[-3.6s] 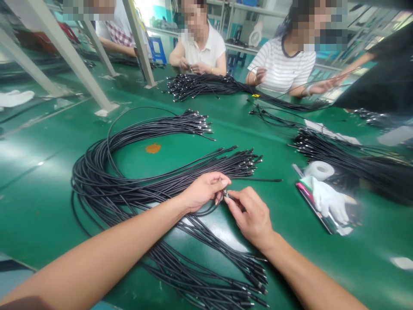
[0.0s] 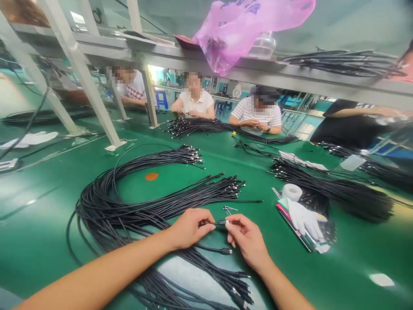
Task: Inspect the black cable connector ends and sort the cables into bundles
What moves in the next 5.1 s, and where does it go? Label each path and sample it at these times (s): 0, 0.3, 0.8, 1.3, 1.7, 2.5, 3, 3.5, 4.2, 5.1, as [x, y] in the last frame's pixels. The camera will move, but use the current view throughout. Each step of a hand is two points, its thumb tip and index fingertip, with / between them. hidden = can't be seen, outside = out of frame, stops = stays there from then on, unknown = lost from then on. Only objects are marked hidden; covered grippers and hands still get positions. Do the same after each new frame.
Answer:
black cable with metal connector: [216, 225] [216, 226] [207, 264] [206, 239] hidden hidden hidden hidden hidden hidden
small bunch of black cables: [181, 191] [181, 191] [181, 191] [181, 191] [181, 191] [184, 190] [180, 181] [187, 184] [209, 217] [205, 227]
left hand: [215, 227]/[213, 229] [214, 226]/[213, 232] [214, 266]/[208, 268] [206, 242]/[206, 240] [192, 198]/[189, 186] [189, 190]/[182, 195] [192, 187]/[189, 175] [191, 185]/[190, 187] [228, 229]/[220, 224] [222, 237]/[217, 230]
right hand: [226, 223]/[225, 222] [226, 221]/[228, 229] [232, 217]/[233, 204] [252, 213]/[252, 203] [201, 275]/[195, 268] [207, 269]/[198, 266] [209, 267]/[199, 266] [208, 267]/[197, 264] [209, 268]/[200, 271] [221, 227]/[219, 230]

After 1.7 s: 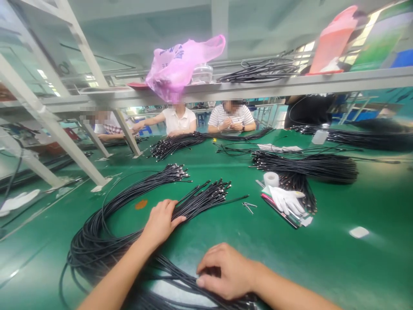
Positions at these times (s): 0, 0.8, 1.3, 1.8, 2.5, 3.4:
small bunch of black cables: [176, 205] [174, 209] [166, 202] [177, 202] [198, 228] [198, 239]
left hand: [184, 215]/[179, 203] [179, 208]/[174, 215] [179, 204]/[175, 194] [182, 202]/[181, 204] [219, 233]/[212, 231] [217, 243]/[211, 237]
right hand: [200, 285]/[195, 281] [205, 278]/[197, 278] [207, 275]/[198, 277] [206, 275]/[196, 276] [207, 277]/[200, 282] [211, 233]/[213, 237]

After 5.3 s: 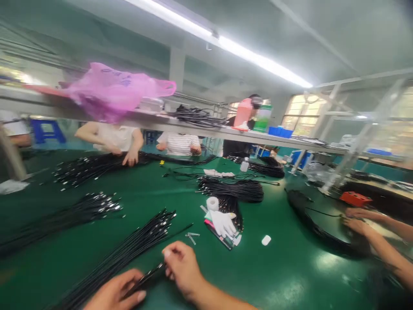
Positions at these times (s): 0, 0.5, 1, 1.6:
small bunch of black cables: [132, 288] [120, 302] [119, 298] [123, 296]
right hand: [165, 249]/[164, 254] [172, 263]/[174, 256] [175, 263]/[176, 254] [172, 269]/[175, 256]

